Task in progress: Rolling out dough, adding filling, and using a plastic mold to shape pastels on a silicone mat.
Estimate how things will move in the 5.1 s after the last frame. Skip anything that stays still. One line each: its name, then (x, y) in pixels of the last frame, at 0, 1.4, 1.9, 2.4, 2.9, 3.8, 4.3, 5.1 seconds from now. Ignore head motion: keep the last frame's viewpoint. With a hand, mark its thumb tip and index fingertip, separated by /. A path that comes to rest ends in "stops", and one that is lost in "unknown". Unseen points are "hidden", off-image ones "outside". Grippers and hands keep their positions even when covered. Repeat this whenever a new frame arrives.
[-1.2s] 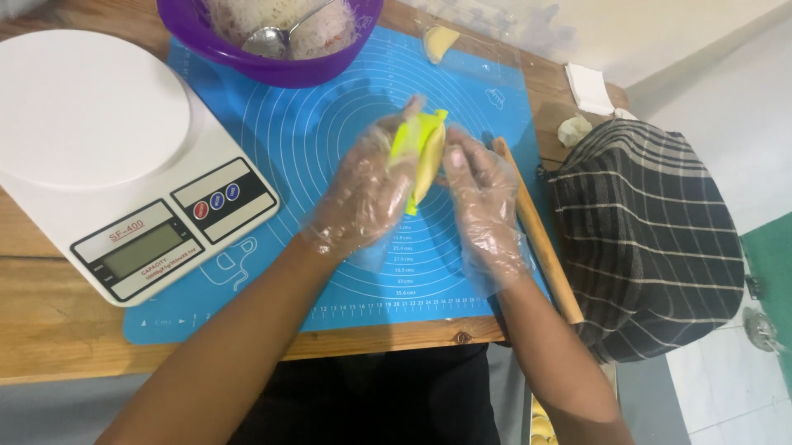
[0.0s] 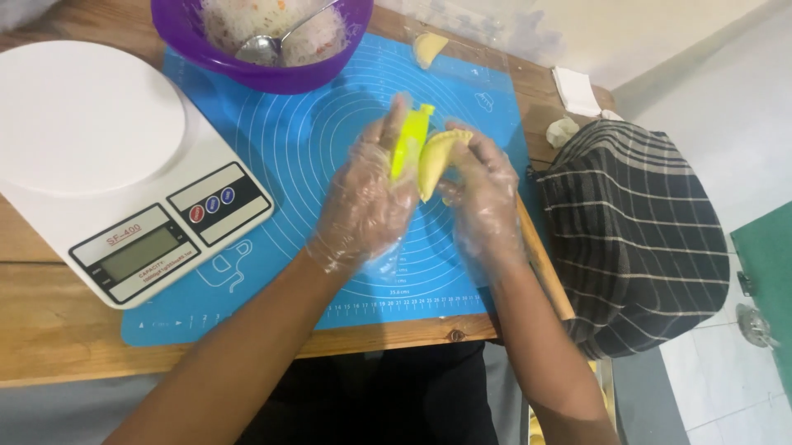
neon green plastic pastel mold: (411, 143) (384, 123) (383, 126) (388, 122) (386, 120) (389, 124) stops
half-moon dough pastel: (437, 157) (472, 46) (477, 66) (473, 60) (475, 47) (463, 56) (481, 54) (488, 59)
left hand: (417, 162)/(410, 101) (363, 112)/(356, 80) (370, 112)/(359, 90) (372, 115)/(362, 83) (380, 124)/(364, 98) (385, 131)/(372, 102) (390, 133)/(374, 102) (389, 144)/(378, 108)
right hand: (452, 142)/(444, 122) (483, 19)/(481, 26) (495, 71)/(504, 61) (455, 30)/(464, 43) (472, 23)/(468, 33) (461, 29)/(470, 39) (487, 59)/(479, 36) (497, 55)/(502, 38)

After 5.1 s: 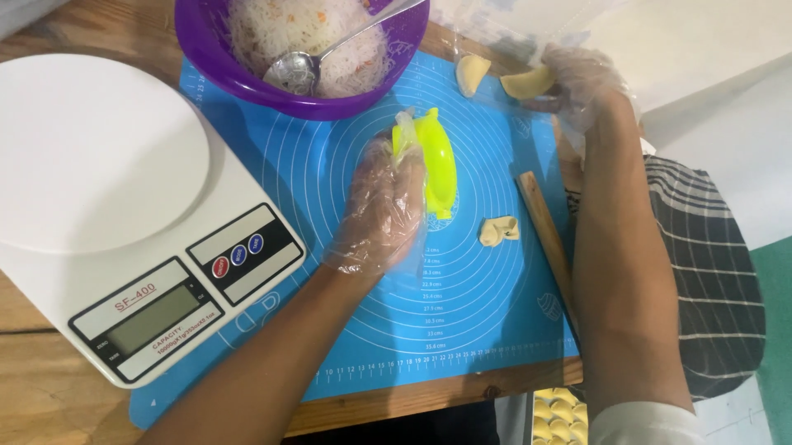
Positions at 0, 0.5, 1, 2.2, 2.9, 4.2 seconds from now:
half-moon dough pastel: (527, 83) (529, 99) (530, 74) (500, 82) stops
left hand: (425, 178)/(420, 143) (431, 166)/(420, 146) stops
right hand: (539, 80)/(545, 62) (517, 86)/(541, 105) (527, 61)/(530, 66) (514, 73)/(507, 74) (513, 71)/(511, 71) (528, 70)/(528, 72)

